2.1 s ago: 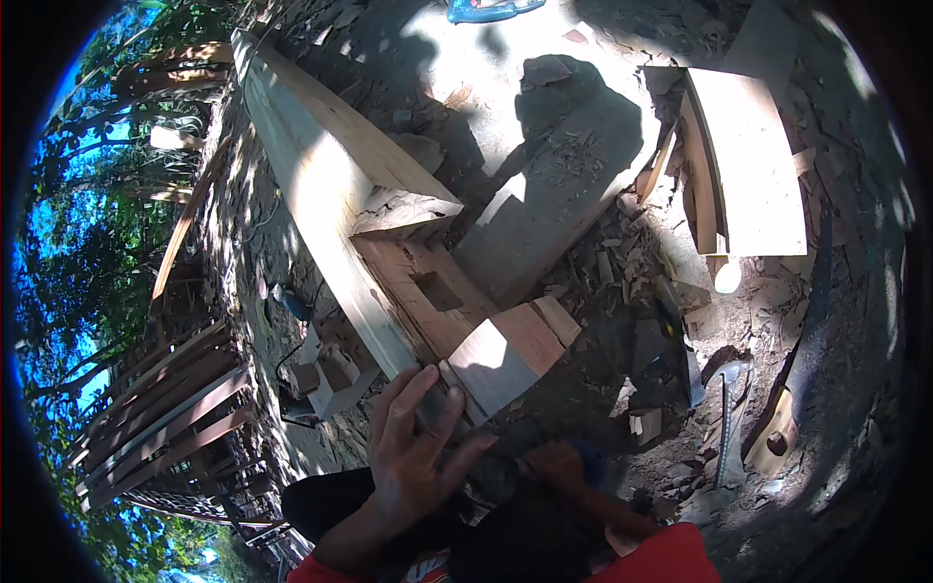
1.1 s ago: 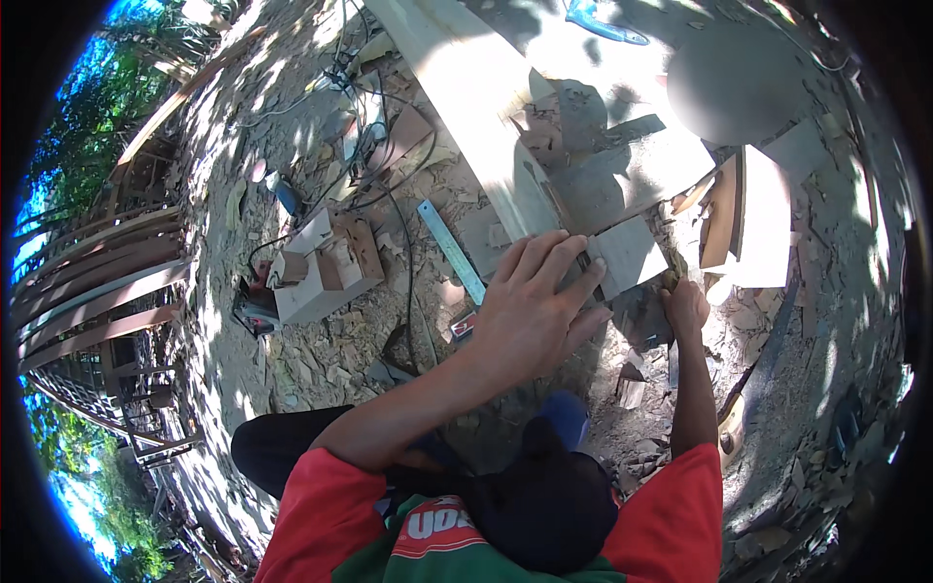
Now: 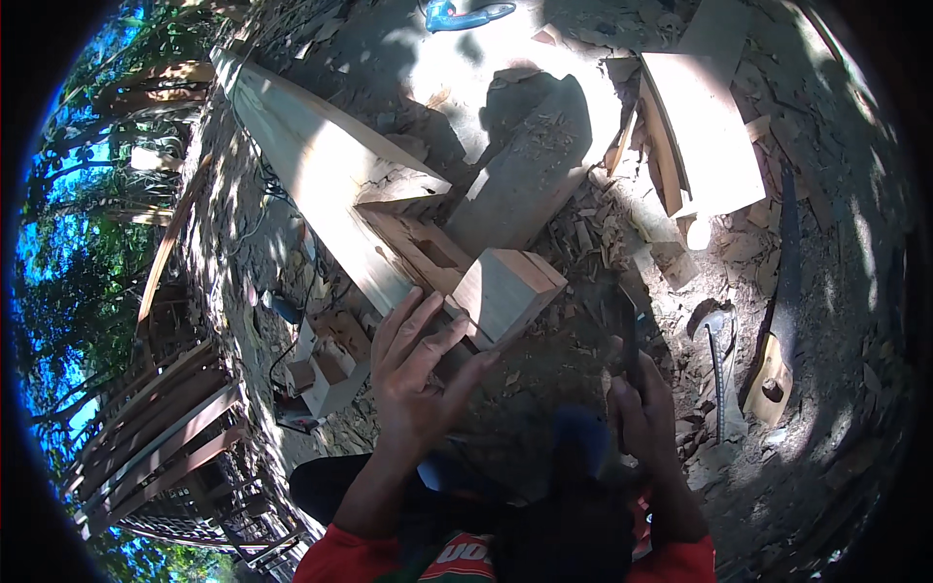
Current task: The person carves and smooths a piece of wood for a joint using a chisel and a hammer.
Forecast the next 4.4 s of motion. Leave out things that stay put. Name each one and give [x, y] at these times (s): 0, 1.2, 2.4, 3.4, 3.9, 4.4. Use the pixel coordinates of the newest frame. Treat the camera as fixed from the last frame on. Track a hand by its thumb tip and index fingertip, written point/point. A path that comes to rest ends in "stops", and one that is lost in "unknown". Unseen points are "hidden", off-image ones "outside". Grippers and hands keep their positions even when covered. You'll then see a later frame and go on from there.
wide chisel with yellow and black handle: [631, 372] [612, 387] [615, 381] [533, 284] [585, 300] [590, 282]
small thin wooden shim: [458, 335] [457, 329] [464, 325] [479, 321] stops
left hand: [485, 360]/[464, 324] [471, 355]/[450, 316] [486, 349]/[460, 317] [503, 353]/[479, 322] [530, 362]/[486, 318] [529, 368]/[485, 322]
right hand: [615, 381]/[615, 347] [594, 393]/[596, 354] [604, 386]/[597, 356] [538, 297]/[551, 270] [587, 321]/[594, 291] [594, 305]/[599, 281]

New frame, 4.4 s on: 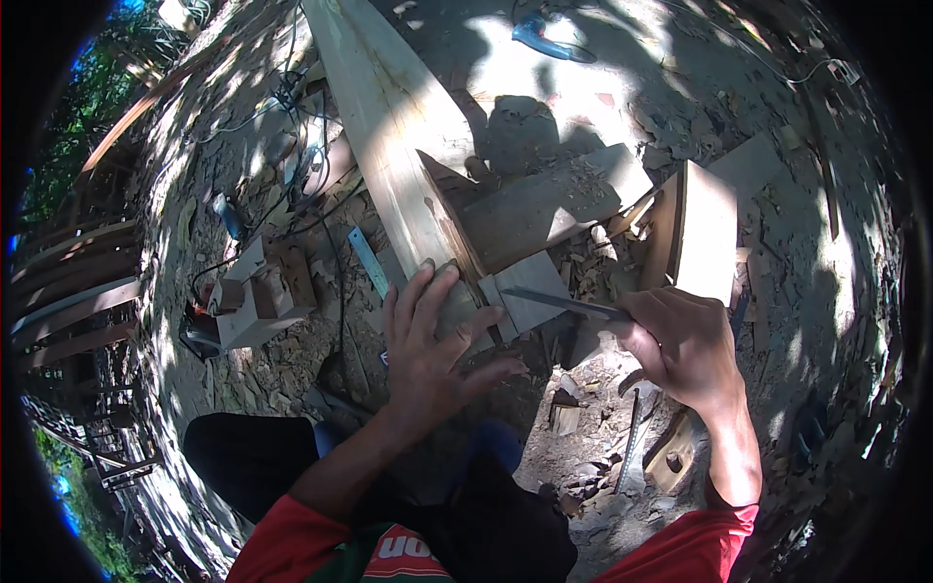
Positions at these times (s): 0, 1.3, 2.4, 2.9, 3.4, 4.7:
wide chisel with yellow and black handle: [620, 313] [591, 417] [519, 418] [505, 408] [508, 402] [510, 399]
small thin wooden shim: [487, 315] [474, 315] [463, 326] [464, 321] [472, 319] [466, 312]
left hand: [512, 371]/[493, 314] [480, 355]/[468, 278] [464, 369]/[446, 297] [469, 373]/[446, 309] [482, 373]/[450, 309] [479, 369]/[446, 298]
right hand: [614, 332]/[624, 315] [589, 415]/[584, 392] [519, 408]/[515, 359] [509, 429]/[495, 384] [504, 420]/[498, 376] [509, 420]/[496, 372]

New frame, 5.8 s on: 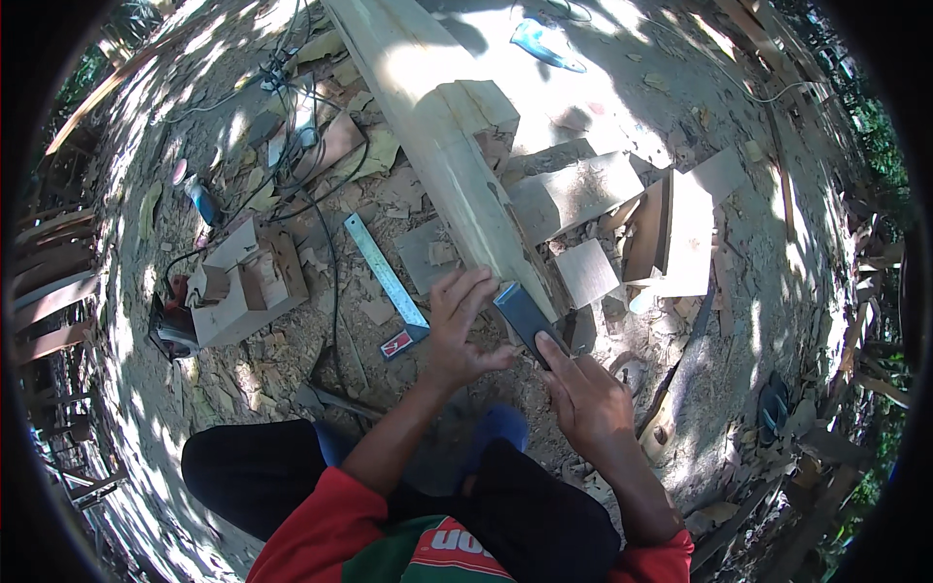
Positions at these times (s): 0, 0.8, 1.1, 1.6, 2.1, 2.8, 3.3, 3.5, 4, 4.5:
wide chisel with yellow and black handle: [555, 359] [557, 358] [616, 278] [553, 367] [551, 358] [624, 385] [545, 402] [528, 390] [479, 394] [459, 388]
small thin wooden shim: [503, 290] [507, 300] [508, 304] [506, 287] [503, 283] [510, 307] [471, 294] [451, 285] [404, 281] [379, 279]
left hand: [522, 350]/[487, 278] [525, 357]/[487, 282] [519, 345]/[489, 280] [523, 347]/[490, 279] [523, 346]/[489, 277] [506, 342]/[486, 275] [473, 336]/[463, 260] [451, 331]/[444, 255] [414, 314]/[392, 252] [390, 309]/[364, 255]
right hand: [548, 380]/[542, 336] [550, 384]/[546, 335] [613, 292]/[622, 248] [546, 383]/[547, 337] [542, 379]/[546, 331] [615, 394]/[628, 367] [539, 414]/[548, 371] [520, 408]/[523, 365] [477, 411]/[471, 364] [457, 406]/[448, 356]

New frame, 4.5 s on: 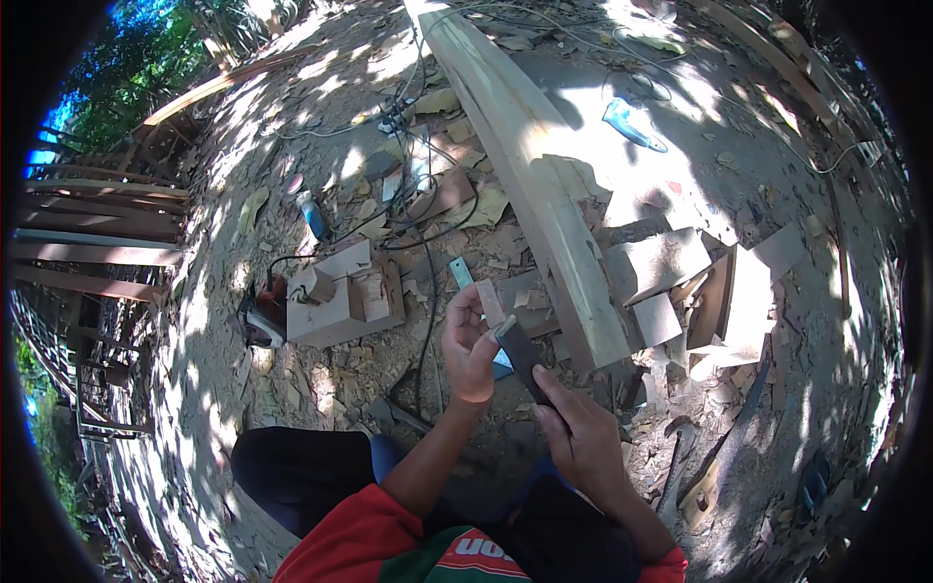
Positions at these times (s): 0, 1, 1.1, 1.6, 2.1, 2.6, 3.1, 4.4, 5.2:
wide chisel with yellow and black handle: [544, 396] [518, 389] [514, 388] [500, 375] [634, 368] [804, 411] [768, 373] [693, 292] [662, 255]
small thin wooden shim: [490, 303] [457, 307] [451, 305] [435, 290] [490, 300] [545, 298] [597, 296] [593, 306] [594, 290]
left hand: [497, 327]/[479, 283] [467, 317]/[446, 285] [462, 314]/[441, 283] [438, 303]/[426, 269] [484, 317]/[493, 288] [605, 307]/[564, 310] [595, 305]/[597, 288] [587, 315]/[589, 295] [588, 292]/[589, 278]
right hand: [538, 414]/[540, 367] [512, 407]/[511, 361] [509, 405]/[507, 359] [501, 391]/[496, 342] [643, 353]/[647, 309] [791, 441]/[812, 377] [781, 351]/[763, 365] [665, 255]/[674, 263] [633, 202]/[644, 223]

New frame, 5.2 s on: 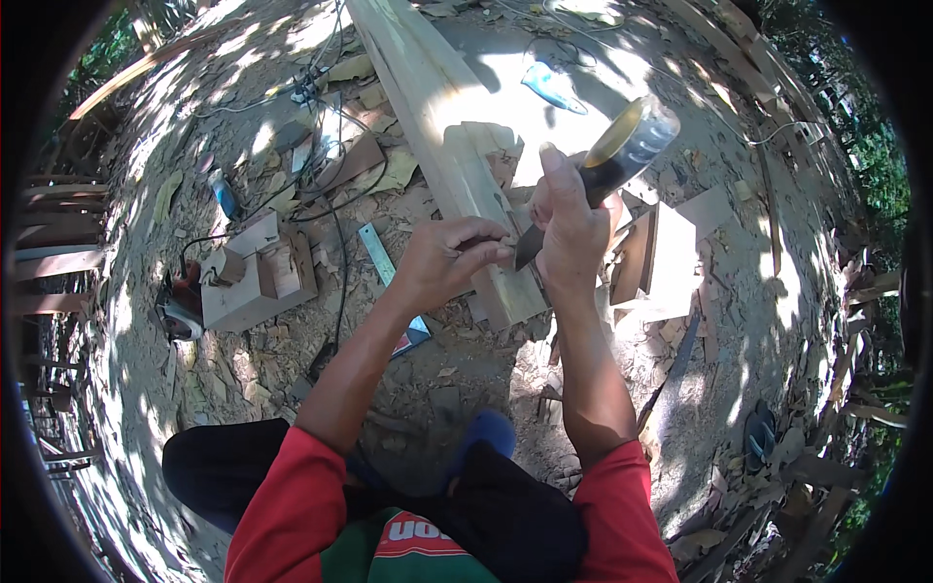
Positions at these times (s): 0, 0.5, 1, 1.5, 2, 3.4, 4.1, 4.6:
wide chisel with yellow and black handle: [571, 201] [560, 191] [558, 212] [542, 210] [583, 244] [527, 418] [565, 380] [566, 347]
small thin wooden shim: [504, 245] [507, 250] [509, 253] [500, 247] hidden [434, 273] [525, 290] [531, 292]
left hand: [497, 247]/[499, 233] [504, 252]/[505, 239] [507, 250]/[511, 239] [495, 236]/[500, 225] [448, 241]/[451, 228] [422, 281]/[426, 255] [512, 305]/[525, 259] [532, 329]/[522, 262]
right hand: [538, 148]/[552, 169] [518, 139]/[537, 161] [528, 153]/[538, 179] [510, 166]/[516, 178] [543, 237]/[541, 229] [502, 414]/[503, 416] [541, 373]/[540, 371] [545, 324]/[536, 324]

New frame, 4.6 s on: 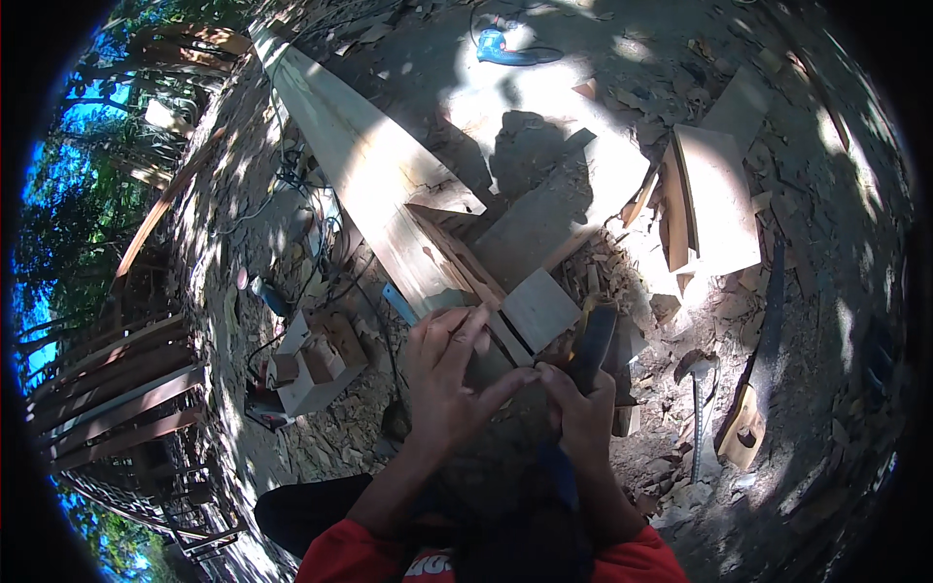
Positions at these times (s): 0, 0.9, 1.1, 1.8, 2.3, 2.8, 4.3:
wide chisel with yellow and black handle: [580, 382] [579, 398] [576, 400] [587, 400] [577, 399] [582, 390] [613, 353]
left hand: [527, 377]/[482, 310] [521, 377]/[484, 313] [519, 374]/[485, 310] [525, 375]/[472, 298] [509, 375]/[479, 311] [508, 372]/[479, 312] [531, 390]/[490, 317]
right hand: [543, 365]/[539, 363] [537, 393]/[538, 363] [533, 396]/[537, 365] [542, 395]/[547, 367] [535, 394]/[539, 361] [562, 391]/[567, 360] [584, 392]/[567, 329]

